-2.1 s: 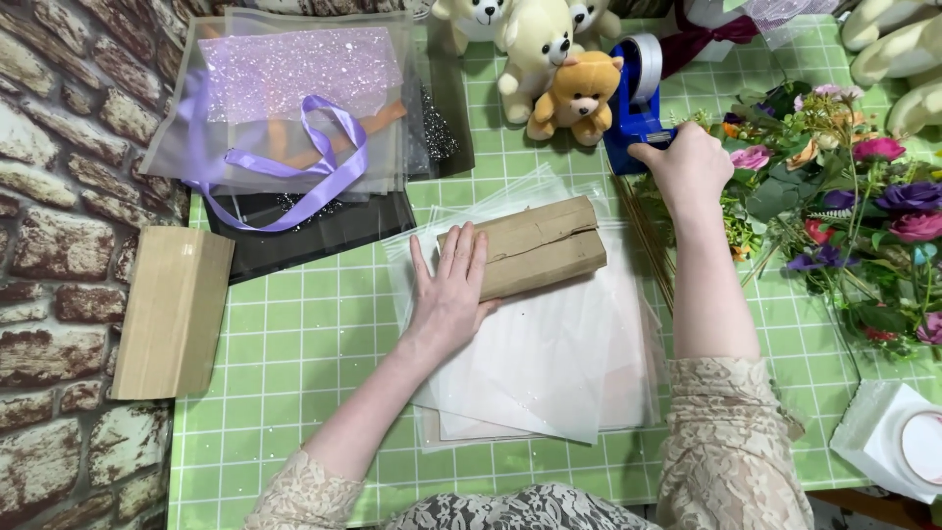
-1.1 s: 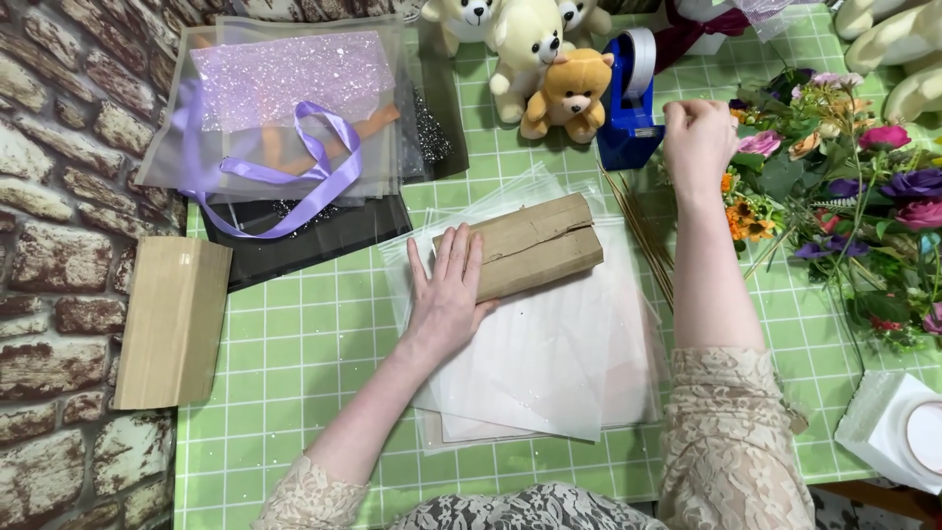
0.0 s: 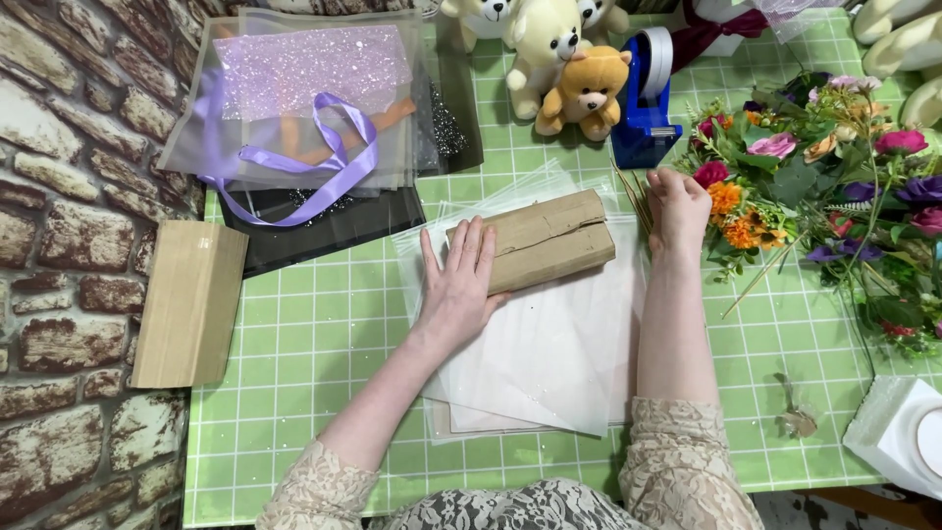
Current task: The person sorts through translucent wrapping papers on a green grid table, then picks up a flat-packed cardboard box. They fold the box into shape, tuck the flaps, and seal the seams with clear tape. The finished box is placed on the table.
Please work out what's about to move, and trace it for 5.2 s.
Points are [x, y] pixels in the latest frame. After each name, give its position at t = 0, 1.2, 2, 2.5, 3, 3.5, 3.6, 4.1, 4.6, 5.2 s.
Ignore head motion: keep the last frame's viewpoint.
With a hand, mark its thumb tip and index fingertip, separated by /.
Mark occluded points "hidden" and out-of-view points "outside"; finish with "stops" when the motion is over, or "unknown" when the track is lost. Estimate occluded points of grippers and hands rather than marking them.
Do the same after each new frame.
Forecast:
strip of clear tape: [652, 162] [535, 227] [528, 239] stops
right hand: [658, 169]/[658, 174] [537, 234]/[539, 234] [533, 252]/[539, 253] [533, 254]/[548, 227] [532, 254]/[517, 227] [543, 269]/[524, 231] [541, 274]/[527, 237] [553, 285]/[537, 257] [655, 145]/[656, 132] [670, 100]/[682, 107]

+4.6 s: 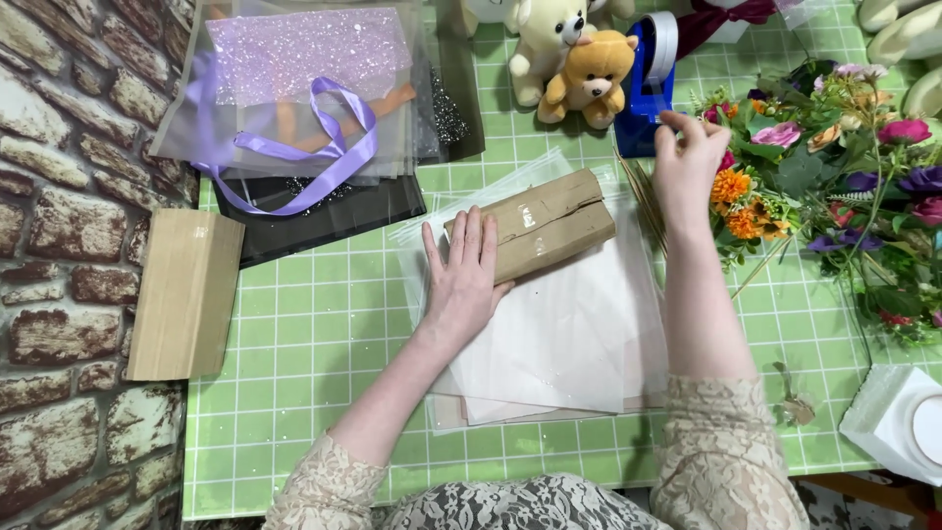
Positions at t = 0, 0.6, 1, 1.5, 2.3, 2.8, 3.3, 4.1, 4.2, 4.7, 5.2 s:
strip of clear tape: hidden [668, 96] [667, 143] [647, 160] [564, 206] [560, 195] [559, 209] stops
right hand: [659, 133]/[661, 120] [675, 88]/[686, 95] [667, 161]/[673, 167] [655, 169]/[652, 176] [566, 214]/[574, 214] [564, 198]/[570, 199] [565, 219]/[570, 221] [566, 218]/[571, 220] [568, 219]/[573, 221] [564, 224]/[570, 204] [576, 228]/[558, 206]

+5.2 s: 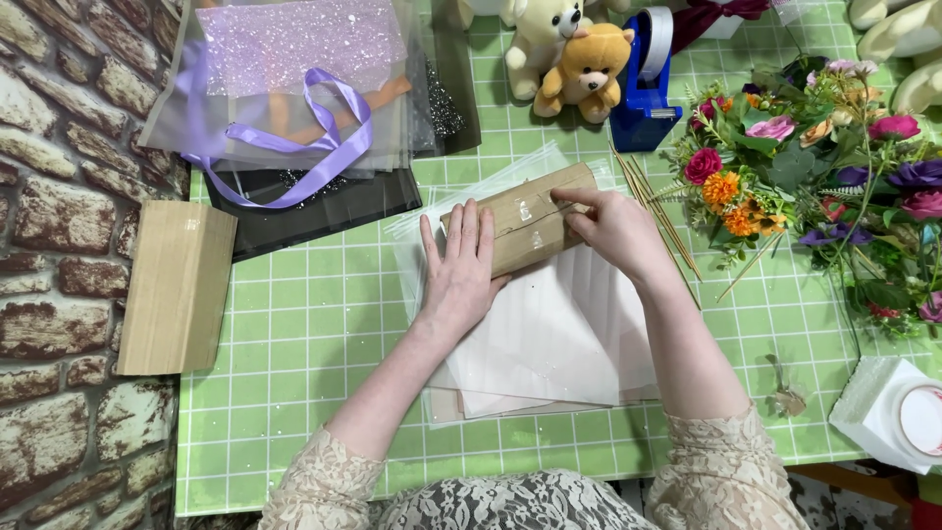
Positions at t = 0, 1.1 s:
right hand: [573, 221]/[555, 198] [530, 245]/[548, 189]

